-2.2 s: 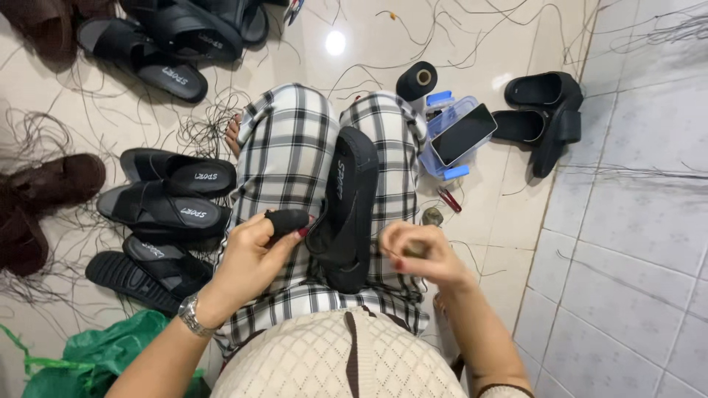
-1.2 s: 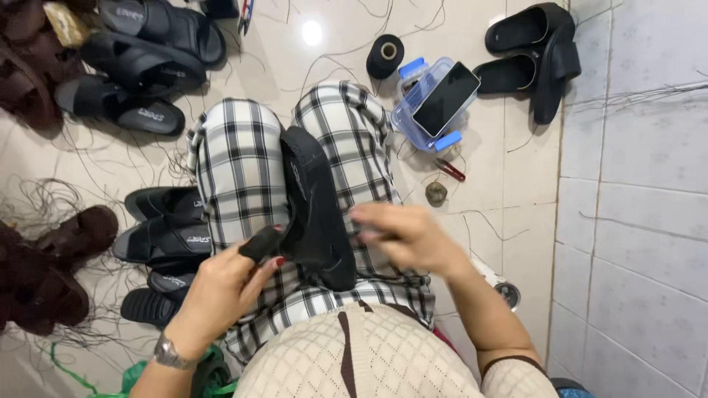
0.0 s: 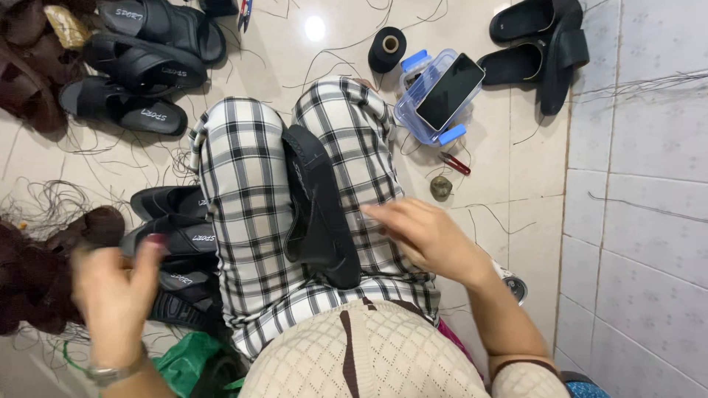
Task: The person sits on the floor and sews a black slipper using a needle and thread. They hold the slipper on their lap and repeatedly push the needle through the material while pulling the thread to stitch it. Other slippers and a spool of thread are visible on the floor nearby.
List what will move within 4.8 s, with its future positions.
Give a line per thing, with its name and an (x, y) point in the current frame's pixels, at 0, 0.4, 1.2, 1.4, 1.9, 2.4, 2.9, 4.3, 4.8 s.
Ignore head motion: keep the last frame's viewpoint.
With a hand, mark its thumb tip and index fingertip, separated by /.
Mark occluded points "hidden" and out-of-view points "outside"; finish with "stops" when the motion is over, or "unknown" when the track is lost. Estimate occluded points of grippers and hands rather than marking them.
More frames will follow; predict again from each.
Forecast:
sewing awl with needle: hidden (366, 229) (368, 227) (368, 226) (369, 225) (364, 224) hidden (394, 243) (377, 245)
black sewing thread strand: hidden hidden hidden (308, 235) (308, 232) (309, 234) (299, 235) (283, 226) (322, 220)
left hand: (167, 245)/(165, 265) (306, 249)/(294, 250) (343, 258)/(333, 265) (337, 254)/(333, 260) (329, 252)/(324, 280) (330, 255)/(324, 276) (274, 261)/(262, 265) (272, 239)/(264, 253) (277, 245)/(279, 239)
right hand: (382, 234)/(360, 208) (366, 239)/(340, 223) (386, 247)/(346, 217) (391, 248)/(348, 218) (381, 239)/(343, 218) (379, 242)/(344, 219) (361, 239)/(314, 227) (362, 260)/(369, 230) (394, 242)/(363, 231)

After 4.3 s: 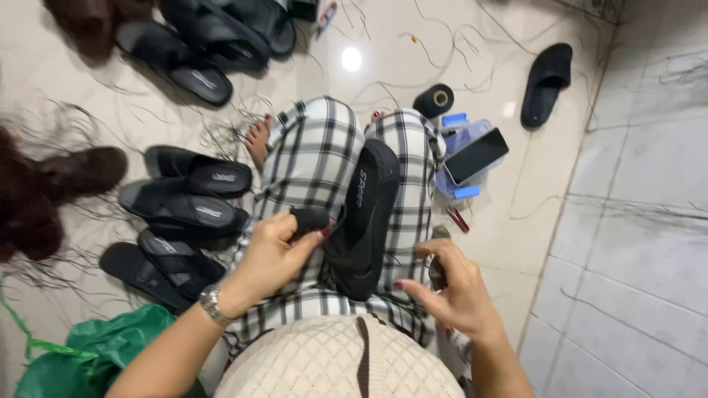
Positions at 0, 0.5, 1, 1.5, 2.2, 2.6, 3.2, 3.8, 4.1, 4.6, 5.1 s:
black slipper: (364, 219) (364, 225) (365, 222) (365, 222) (365, 222) (365, 222) (366, 218) (367, 218) (373, 209) (380, 210) (380, 208)
sewing awl with needle: (436, 271) (408, 269) (452, 263) (441, 258) (425, 251) (405, 256) (413, 246) (416, 247) (418, 252) (412, 242) (410, 246)
black sewing thread strand: (335, 226) (373, 231) (409, 236) (405, 240) (399, 244) (383, 247) hidden hidden hidden (360, 232) (361, 231)
left hand: (319, 234)/(307, 245) (324, 241)/(327, 236) (319, 246)/(323, 232) (194, 224)/(168, 238) (341, 273)/(319, 277) (305, 273)/(270, 285) (356, 274)/(322, 266) (351, 272)/(334, 270) (371, 269)/(362, 279) (359, 267)/(366, 284) (373, 266)/(368, 278)
right hand: (401, 278)/(413, 253) (424, 271)/(399, 253) (444, 237)/(443, 233) (691, 302)/(678, 318) (401, 246)/(402, 246) (386, 245)/(387, 251) (410, 258)/(394, 234) (417, 257)/(389, 234) (422, 273)/(393, 234) (415, 255)/(389, 233) (414, 251)/(388, 238)

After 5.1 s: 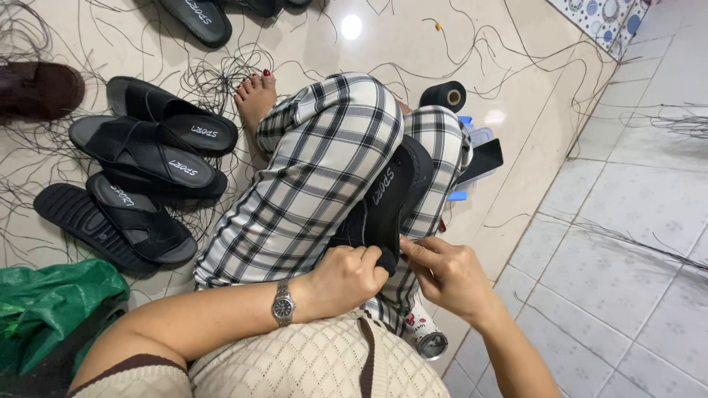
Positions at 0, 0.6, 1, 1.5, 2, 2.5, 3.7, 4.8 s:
black slipper: (387, 206) (386, 203) (387, 203) (381, 212) (383, 214) (379, 219) stops
sewing awl with needle: (415, 253) (406, 241) (403, 239) (401, 245) (403, 251) (430, 267) (663, 327) (421, 265)
black sewing thread strand: (365, 228) (359, 226) (360, 225) (362, 211) (361, 214) (360, 217) hidden (426, 253)
left hand: (373, 266)/(365, 278) (366, 263)/(357, 273) (351, 263)/(352, 275) (339, 266)/(312, 274) (360, 252)/(345, 254) (342, 235)/(340, 238) (196, 180)/(173, 184) (321, 294)/(282, 307)
right hand: (417, 257)/(394, 241) (403, 250)/(387, 238) (402, 252)/(392, 239) (418, 258)/(404, 242) (410, 263)/(397, 245) (403, 275)/(403, 272) (647, 296)/(665, 302) (403, 247)/(402, 252)

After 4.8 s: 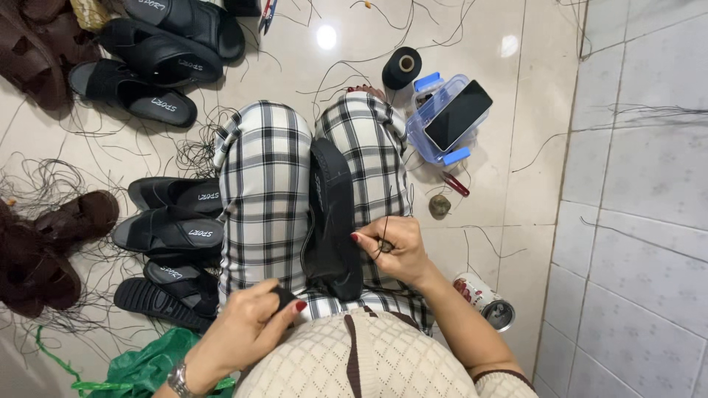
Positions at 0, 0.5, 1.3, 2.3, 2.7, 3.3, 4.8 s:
black slipper: (332, 219) (332, 219) (335, 209) (340, 202) (332, 217) (340, 210) (333, 215)
sewing awl with needle: (382, 245) (380, 242) (378, 236) (354, 233) (365, 236) (364, 240) (612, 208)
black sewing thread strand: (383, 232) hidden hidden (323, 229) (305, 237) hidden (498, 197)
left hand: (295, 305)/(264, 327) (268, 260)/(255, 267) (336, 270)/(321, 265) (345, 265)/(338, 270) (286, 263)/(267, 273) (321, 255)/(306, 268) (190, 238)/(179, 241)
right hand: (355, 236)/(360, 239) (460, 236)/(439, 216) (385, 249)/(347, 230) (360, 243)/(336, 237) (372, 246)/(329, 229) (412, 255)/(365, 228) (611, 168)/(615, 185)

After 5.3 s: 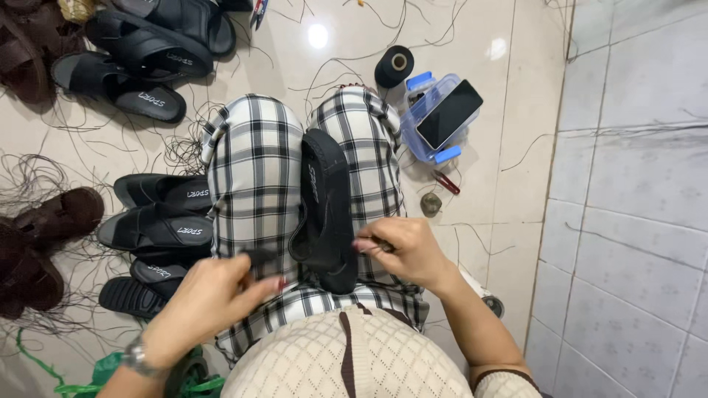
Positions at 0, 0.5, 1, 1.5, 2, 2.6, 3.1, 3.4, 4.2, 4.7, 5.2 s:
black slipper: (326, 212) (326, 212) (326, 212) (328, 207) (330, 205) (339, 197) (335, 195) (335, 195) (330, 211) stops
sewing awl with needle: (381, 244) (383, 234) (380, 228) (377, 222) (379, 228) (378, 227) (373, 228) (374, 224) (353, 228) (345, 233) (358, 230)
black sewing thread strand: (354, 243) (353, 231) hidden hidden hidden (321, 223) (316, 221) (315, 222) (306, 240) (322, 230) (285, 216)
left hand: (278, 285)/(250, 296) (281, 271)/(243, 289) (173, 236)/(157, 240) (329, 261)/(291, 265) (335, 264)/(310, 266) (335, 256)/(339, 270) (340, 256)/(336, 268) (337, 254)/(334, 266) (268, 254)/(257, 271) (311, 244)/(294, 258) (229, 234)/(218, 243)
right hand: (357, 246)/(360, 233) (354, 233)/(358, 235) (401, 215)/(389, 192) (382, 232)/(347, 219) (384, 238)/(348, 221) (393, 238)/(351, 223) (383, 240)/(352, 229) (383, 231)/(350, 226) (392, 238)/(354, 222) (363, 235)/(348, 228) (389, 243)/(356, 220)

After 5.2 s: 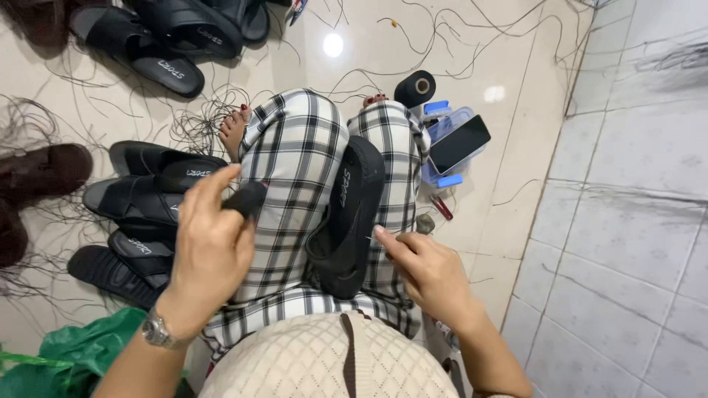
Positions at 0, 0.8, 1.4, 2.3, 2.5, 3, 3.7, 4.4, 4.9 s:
black slipper: (348, 218) (358, 205) (364, 204) (352, 216) (351, 218) (351, 217) (346, 220) stops
sewing awl with needle: (378, 240) (394, 242) (380, 232) (371, 238) (367, 239) (367, 239) (426, 269) (610, 248) (405, 242)
black sewing thread strand: (315, 216) (334, 224) (336, 221) (342, 237) (338, 237) (340, 234) (326, 224) (361, 228) (382, 230)
left hand: (258, 224)/(246, 230) (345, 259)/(337, 276) (342, 260)/(342, 273) (317, 266)/(332, 261) (310, 256)/(318, 249) (327, 245)/(325, 241) (310, 242)/(319, 226) (184, 219)/(165, 225) (327, 323)/(343, 320)
right hand: (403, 257)/(380, 230) (410, 251)/(367, 227) (390, 242)/(361, 230) (375, 250)/(373, 239) (376, 248)/(371, 239) (377, 247)/(367, 235) (400, 279)/(394, 280) (590, 232)/(616, 229) (389, 227)/(389, 239)

